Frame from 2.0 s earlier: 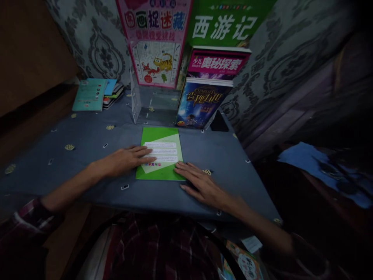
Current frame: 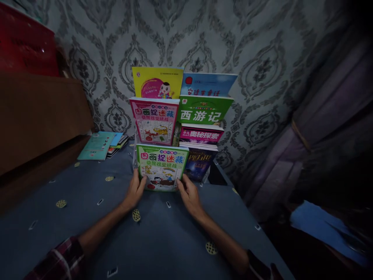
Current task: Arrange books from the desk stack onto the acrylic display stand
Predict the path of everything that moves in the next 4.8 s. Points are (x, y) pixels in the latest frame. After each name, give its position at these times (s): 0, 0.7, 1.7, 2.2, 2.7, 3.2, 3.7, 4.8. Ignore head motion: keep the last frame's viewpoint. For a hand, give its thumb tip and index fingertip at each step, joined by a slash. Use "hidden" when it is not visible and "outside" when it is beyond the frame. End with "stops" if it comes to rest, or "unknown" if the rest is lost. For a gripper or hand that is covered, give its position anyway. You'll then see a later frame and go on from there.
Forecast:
green picture puzzle book: (161, 169) (153, 148) (154, 105) (158, 118) (157, 122) stops
left hand: (145, 176)/(146, 170) (139, 149)/(138, 148) (137, 113)/(137, 111) (139, 121)/(140, 120) (140, 126)/(138, 119) (140, 121)/(141, 116) (140, 120)/(141, 118) (139, 122)/(142, 120)
right hand: (177, 180)/(173, 175) (169, 150)/(167, 149) (173, 114)/(170, 114) (176, 114)/(172, 108) (178, 123)/(173, 109) (176, 124)/(171, 111) (172, 124)/(168, 112) (168, 129)/(162, 113)

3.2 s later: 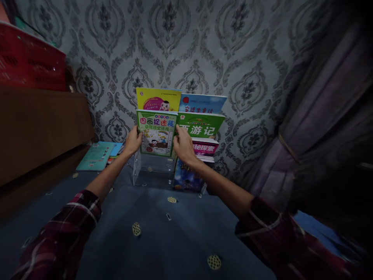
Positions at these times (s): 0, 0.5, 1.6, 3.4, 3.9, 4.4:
teal paperback book: (96, 156) (96, 156) (96, 156) (92, 164) (98, 166) (98, 167)
left hand: (142, 133)/(142, 128) (141, 132)/(142, 130) (140, 134)/(143, 132) (101, 175)/(101, 173) (108, 175)/(103, 171) (103, 172)/(106, 168)
right hand: (175, 137)/(171, 125) (172, 136)/(168, 126) (169, 141)/(163, 127) (153, 218)/(144, 220) stops

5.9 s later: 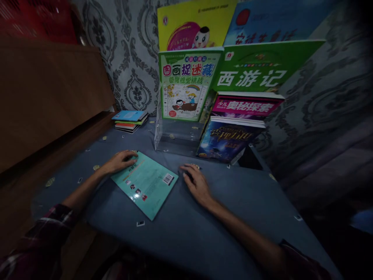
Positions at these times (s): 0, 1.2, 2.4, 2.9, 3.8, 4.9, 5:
teal paperback book: (145, 182) (176, 204) (177, 204) (178, 202) (189, 209) (182, 183) (181, 182)
left hand: (136, 160)/(138, 155) (153, 180)/(150, 178) unknown
right hand: (184, 174)/(178, 169) (193, 185)/(188, 178) (200, 190)/(194, 181) (207, 220)/(203, 199) (218, 209)/(214, 194) (212, 178)/(211, 169) (216, 181)/(216, 172)

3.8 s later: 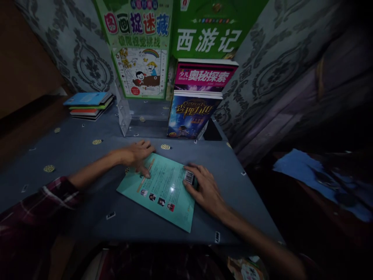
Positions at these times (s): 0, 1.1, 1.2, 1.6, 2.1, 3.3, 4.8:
teal paperback book: (160, 187) (153, 165) (153, 164) (153, 163) (151, 164) (154, 166) (156, 166)
left hand: (150, 175)/(154, 155) (142, 147)/(142, 145) (141, 147)/(142, 145) (173, 159)/(178, 151) (177, 188)/(188, 182) (129, 146)/(135, 144) (149, 158)/(140, 157)
right hand: (185, 181)/(182, 168) (180, 154)/(180, 146) (184, 156)/(184, 148) (189, 154)/(183, 144) (182, 156)/(177, 148) (128, 187)/(115, 188) (166, 175)/(163, 163)

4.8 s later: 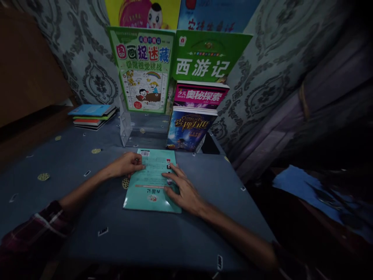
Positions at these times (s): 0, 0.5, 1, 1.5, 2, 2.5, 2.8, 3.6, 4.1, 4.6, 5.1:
teal paperback book: (154, 178) (150, 176) (150, 174) (150, 174) (150, 172) (150, 173) (150, 173) (149, 173) (131, 179) stops
left hand: (147, 169)/(138, 168) (142, 158)/(136, 160) (139, 156)/(141, 150) (140, 156)/(140, 153) (164, 165)/(171, 161) (163, 188)/(173, 189) (160, 203)/(173, 205) (167, 211)/(176, 200) (145, 205)/(134, 204) (163, 186)/(156, 182) (162, 183)/(156, 183)
right hand: (164, 188)/(161, 174) (162, 181)/(159, 170) (144, 168)/(141, 157) (166, 161)/(165, 151) (170, 159)/(166, 150) (166, 161)/(165, 150) (164, 163)/(164, 151) (165, 164)/(163, 156) (169, 169)/(163, 166) stops

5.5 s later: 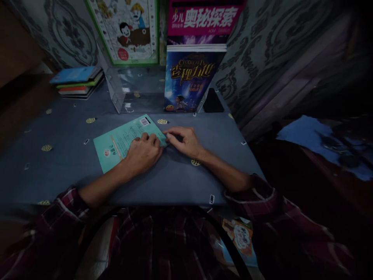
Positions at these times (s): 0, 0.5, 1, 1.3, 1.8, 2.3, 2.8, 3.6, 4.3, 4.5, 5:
teal paperback book: (129, 145) (130, 145) (142, 143) (144, 141) (140, 140) (140, 142) (139, 141) (142, 142) stops
left hand: (161, 146)/(156, 144) (134, 143)/(137, 134) (131, 145)/(133, 135) (135, 145)/(135, 136) (155, 168)/(157, 155) (154, 163)/(156, 156) (154, 165)/(156, 156) (148, 130)/(151, 126) (137, 119)/(142, 116) (135, 119)/(141, 116) (134, 119)/(139, 117)
right hand: (167, 134)/(161, 134) (163, 144)/(158, 142) (166, 124)/(160, 123) (164, 118)/(158, 119) (164, 133)/(157, 131) (167, 152)/(157, 152) (163, 159)/(160, 156) (155, 130)/(153, 122) (156, 124)/(155, 116) stops

